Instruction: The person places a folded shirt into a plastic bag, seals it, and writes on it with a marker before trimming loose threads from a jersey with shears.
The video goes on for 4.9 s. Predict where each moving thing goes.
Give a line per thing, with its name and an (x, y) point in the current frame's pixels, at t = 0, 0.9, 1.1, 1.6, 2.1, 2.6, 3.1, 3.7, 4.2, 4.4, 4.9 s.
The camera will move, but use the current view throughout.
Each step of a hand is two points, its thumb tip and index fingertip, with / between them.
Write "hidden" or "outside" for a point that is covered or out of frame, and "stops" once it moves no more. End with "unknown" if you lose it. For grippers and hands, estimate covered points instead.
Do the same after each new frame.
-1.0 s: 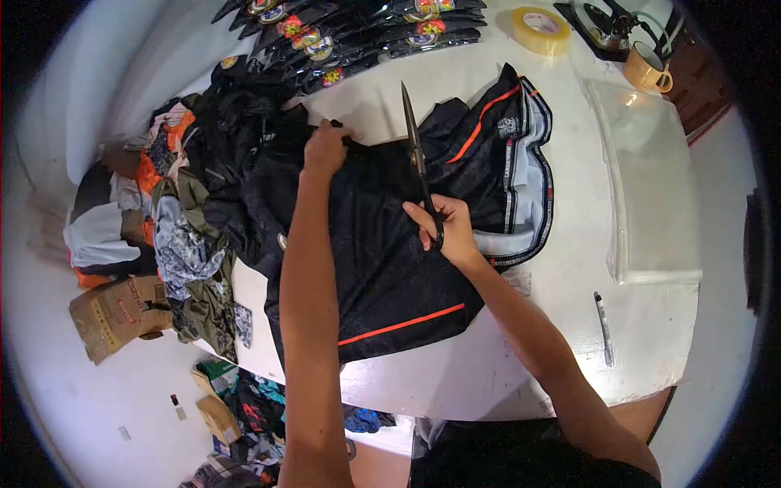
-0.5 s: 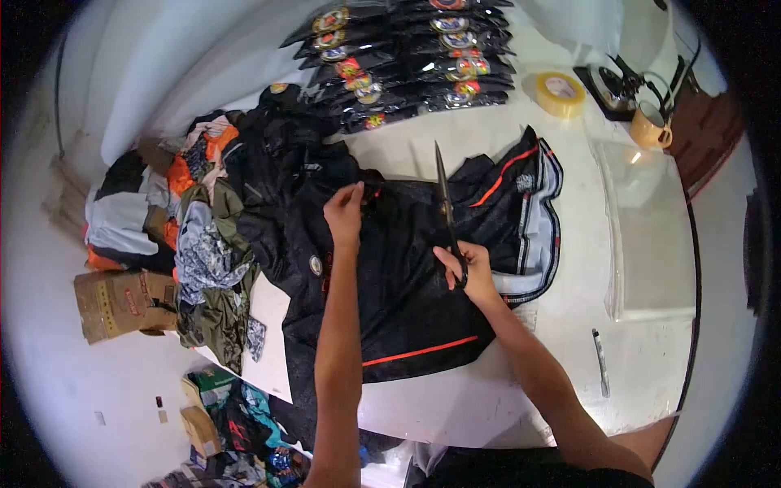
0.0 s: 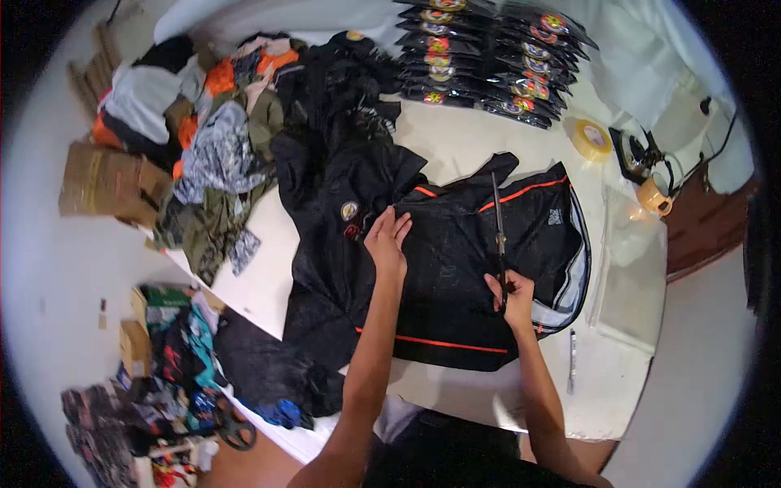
large black-handled shears: (500, 244) (461, 276) (486, 271) (511, 271) (503, 274) (508, 274) (507, 273) (523, 272) (537, 273) (537, 277) (519, 292)
black long-sleeved jersey with badge: (342, 226) (334, 254) (332, 256) (331, 256) (342, 235) (350, 233) (342, 232) (366, 234) (366, 286) (371, 290) (373, 298)
left hand: (388, 210)/(393, 206) (380, 224)/(387, 225) (408, 237)/(407, 235) (445, 254)/(440, 234) (412, 146)/(412, 145) (336, 234)/(338, 228) (423, 163)/(416, 139) (420, 117)/(408, 105) (439, 345)/(432, 330) (481, 363)/(472, 348) (447, 348)/(451, 344)
right hand: (488, 275)/(499, 292) (464, 313)/(471, 321) (485, 310)/(489, 324) (504, 308)/(510, 326) (493, 307)/(501, 325) (497, 306)/(506, 326) (496, 306)/(505, 328) (506, 301)/(512, 325) (515, 296)/(516, 319) (515, 297)/(515, 320) (484, 337)/(496, 341)

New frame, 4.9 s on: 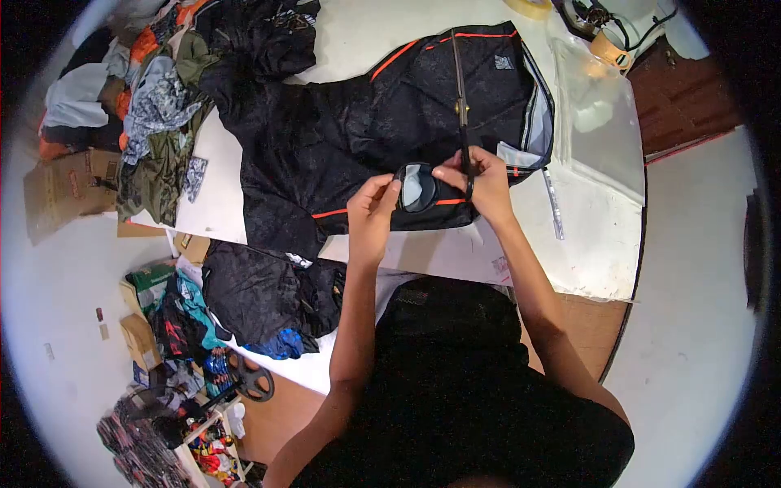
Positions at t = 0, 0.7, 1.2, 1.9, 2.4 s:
large black-handled shears: (463, 112) (453, 130) (485, 135) (490, 140) (473, 115)
black long-sleeved jersey with badge: (305, 149) (296, 159) (297, 157) (298, 150) (290, 155)
left hand: (398, 185)/(402, 182) (366, 189)/(378, 177) (401, 211)/(399, 210) (388, 196)/(378, 178) (383, 202)/(384, 177)
right hand: (437, 167)/(454, 172) (442, 189)/(454, 182) (435, 203)/(468, 191) (433, 210)/(461, 203) (437, 199)/(466, 189)

